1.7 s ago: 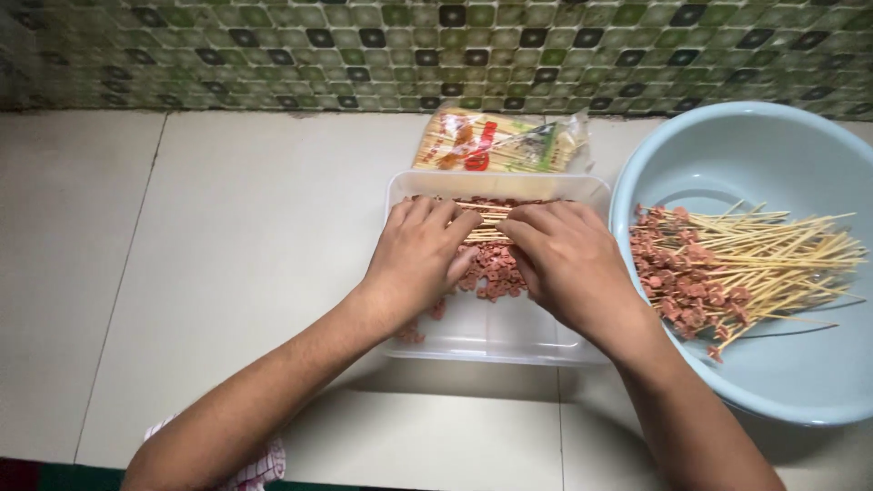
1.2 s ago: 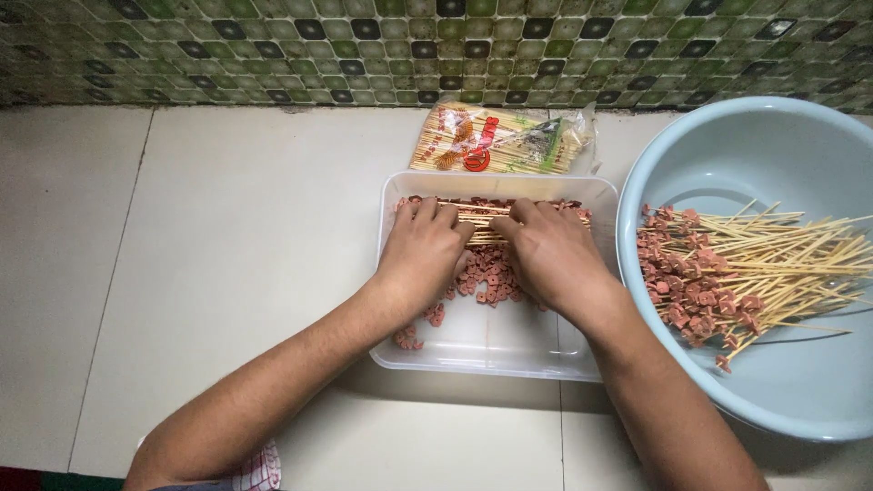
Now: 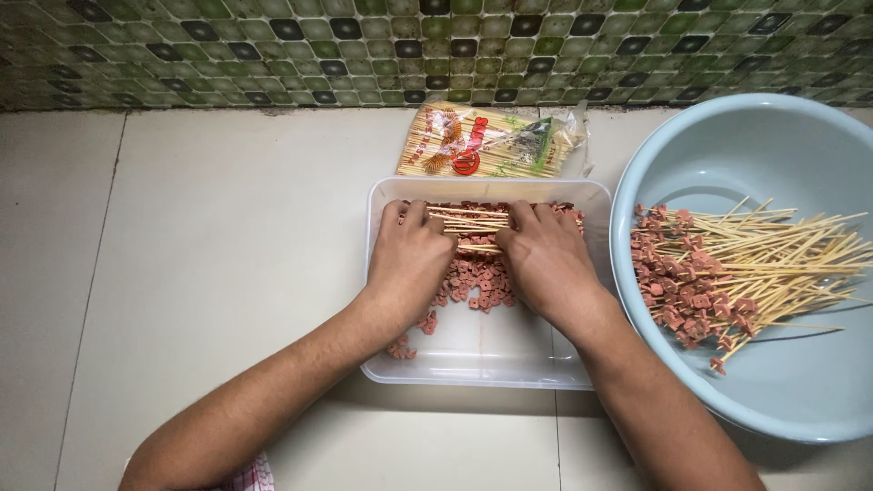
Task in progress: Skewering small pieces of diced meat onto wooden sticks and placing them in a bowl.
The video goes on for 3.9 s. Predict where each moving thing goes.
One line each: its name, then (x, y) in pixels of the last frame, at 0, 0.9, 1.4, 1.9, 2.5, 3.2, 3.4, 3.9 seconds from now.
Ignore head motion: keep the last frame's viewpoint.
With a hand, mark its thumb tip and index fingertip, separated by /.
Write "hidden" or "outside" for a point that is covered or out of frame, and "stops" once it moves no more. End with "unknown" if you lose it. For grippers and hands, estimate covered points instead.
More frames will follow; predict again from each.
small bunch of meat-tipped skewers: (475, 248) (485, 265) (567, 283) (646, 286) (760, 294) (782, 263) (770, 261) (750, 260)
left hand: (440, 250)/(444, 250) (456, 269)/(454, 265) (524, 284)/(523, 277) (600, 289)/(597, 282) (719, 287)/(716, 276) (759, 266)/(745, 260) (740, 275)/(738, 261) (716, 290)/(734, 262)
right hand: (516, 253)/(505, 248) (526, 281)/(526, 281) (610, 300)/(607, 298) (683, 301)/(678, 290) (809, 307)/(790, 298) (825, 270)/(805, 258) (803, 268)/(788, 259) (768, 271)/(759, 267)

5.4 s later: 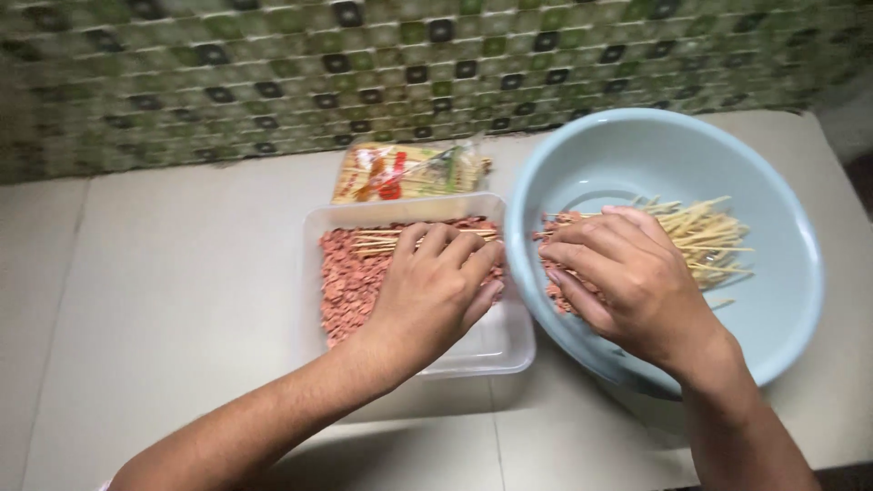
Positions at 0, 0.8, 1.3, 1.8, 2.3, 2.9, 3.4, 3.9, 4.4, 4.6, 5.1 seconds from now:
small bunch of meat-tipped skewers: (413, 240) (413, 240) (413, 240) (415, 241) (417, 262) (414, 266) (410, 269) (432, 282) (482, 292) (513, 295) (576, 294)
left hand: (500, 285)/(493, 255) (387, 287)/(376, 264) (398, 267)/(395, 240) (391, 254)/(393, 241) (386, 262)/(388, 256) (388, 278)/(387, 263) (387, 285)/(386, 267) (409, 298)/(406, 282) (461, 303)/(451, 296) (489, 304)/(478, 299) (540, 302)/(531, 301)
right hand: (554, 272)/(542, 256) (432, 282)/(428, 268) (447, 262)/(437, 248) (450, 250)/(435, 241) (456, 254)/(451, 253) (451, 255)/(447, 253) (443, 260)/(438, 256) (453, 285)/(465, 277) (500, 297)/(510, 290) (531, 301)/(535, 290) (601, 300)/(594, 287)

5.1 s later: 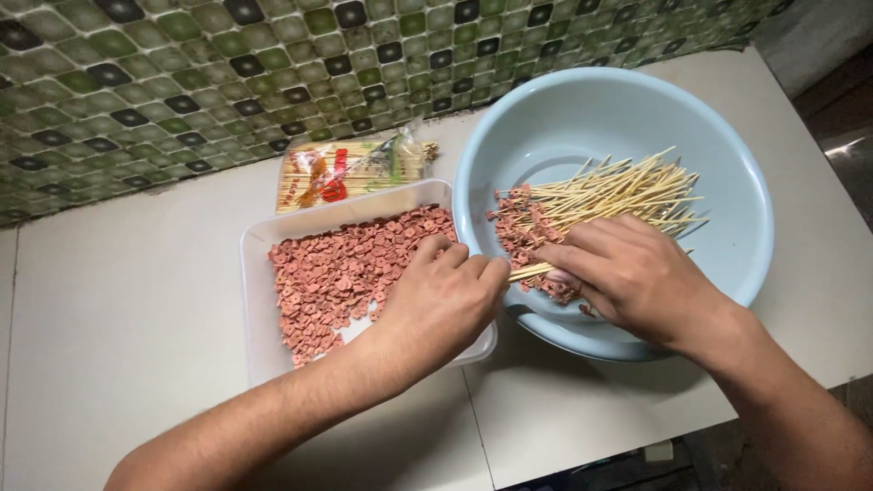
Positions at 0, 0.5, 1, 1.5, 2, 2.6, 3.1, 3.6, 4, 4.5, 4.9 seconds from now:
small bunch of meat-tipped skewers: (529, 271) (585, 249) (618, 212) (616, 200) (605, 199) hidden hidden hidden hidden hidden hidden
plastic packet of wooden skewers: (353, 170) (353, 170) (353, 170) (353, 170) (353, 170) (353, 170) (353, 170) (353, 170) (353, 170) (344, 171) (335, 165)
left hand: (496, 284)/(486, 286) (557, 269)/(550, 244) (577, 236)/(587, 215) (567, 228)/(594, 194) (574, 229)/(590, 203) (590, 251)/(593, 204) (539, 263)/(537, 219) (441, 233)/(440, 202) (413, 184)/(429, 167) (377, 166)/(391, 161) (334, 118)/(354, 118)
right hand: (552, 274)/(545, 262) (612, 248)/(600, 237) (643, 210)/(632, 202) (636, 197)/(624, 193) (619, 203)/(614, 201) (613, 213)/(609, 203) (550, 224)/(542, 209) (463, 200)/(458, 193) (461, 167)/(461, 165) (437, 160)/(426, 171) (408, 145)/(396, 154)

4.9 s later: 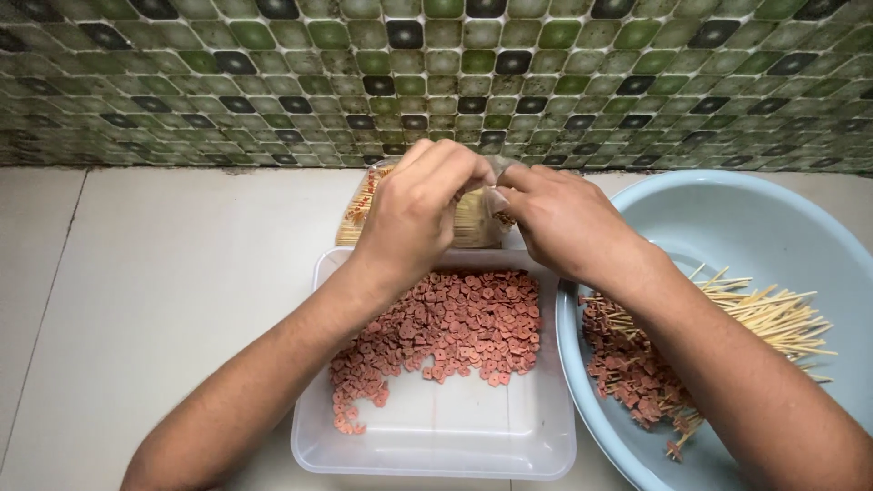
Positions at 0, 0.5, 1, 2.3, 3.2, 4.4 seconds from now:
plastic packet of wooden skewers: (436, 207) (408, 217) (392, 213) (405, 225) (402, 225) (399, 207)
left hand: (465, 173)/(489, 181) (357, 186)/(388, 194) (419, 238)/(366, 159) (402, 228)/(392, 182) (380, 220)/(367, 174) (411, 248)/(416, 204)
right hand: (522, 208)/(503, 211) (444, 238)/(442, 223) (441, 245)/(444, 233) (432, 243)/(416, 219) (419, 231)/(418, 218) (437, 245)/(429, 223)

